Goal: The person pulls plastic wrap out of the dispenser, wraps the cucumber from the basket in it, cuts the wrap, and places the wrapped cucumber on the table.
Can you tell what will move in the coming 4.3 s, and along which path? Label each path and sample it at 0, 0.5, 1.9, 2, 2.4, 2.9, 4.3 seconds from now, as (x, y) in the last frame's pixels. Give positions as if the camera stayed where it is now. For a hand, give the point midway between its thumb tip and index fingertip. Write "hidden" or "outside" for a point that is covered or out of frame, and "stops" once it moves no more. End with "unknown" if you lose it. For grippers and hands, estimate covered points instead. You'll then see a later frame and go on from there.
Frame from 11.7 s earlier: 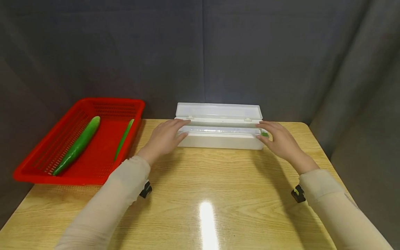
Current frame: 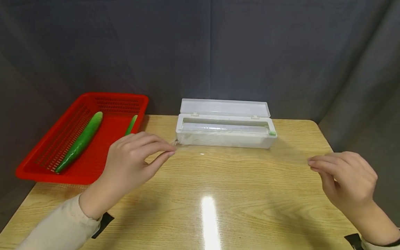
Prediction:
clear plastic wrap sheet: (234, 146) (232, 158) (227, 172) stops
left hand: (176, 149) (178, 169) (182, 199) (182, 199) (184, 200) (185, 201) (186, 198)
right hand: (306, 162) (299, 185) (271, 209) (270, 209) (267, 210) (265, 210) (264, 206)

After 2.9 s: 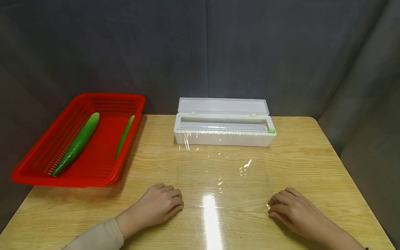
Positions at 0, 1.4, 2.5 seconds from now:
left hand: (185, 202) (185, 198) (153, 149)
right hand: (266, 208) (264, 205) (266, 176)

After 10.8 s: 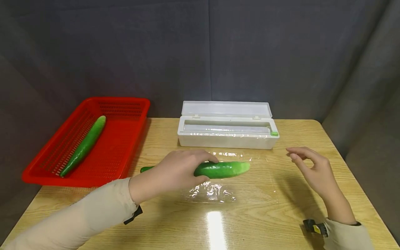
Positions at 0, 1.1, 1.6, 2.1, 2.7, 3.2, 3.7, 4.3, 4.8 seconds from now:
green cucumber: (197, 171) (222, 182) (226, 184) (225, 185) (226, 187) (224, 184) (223, 179) (223, 176) (222, 175)
left hand: (213, 168) (235, 180) (238, 182) (238, 183) (235, 182) (233, 178) (233, 172) (232, 169) (229, 167)
right hand: (284, 151) (282, 152) (281, 152) (281, 153) (281, 152) (283, 154) (282, 158) (274, 173) (270, 181)

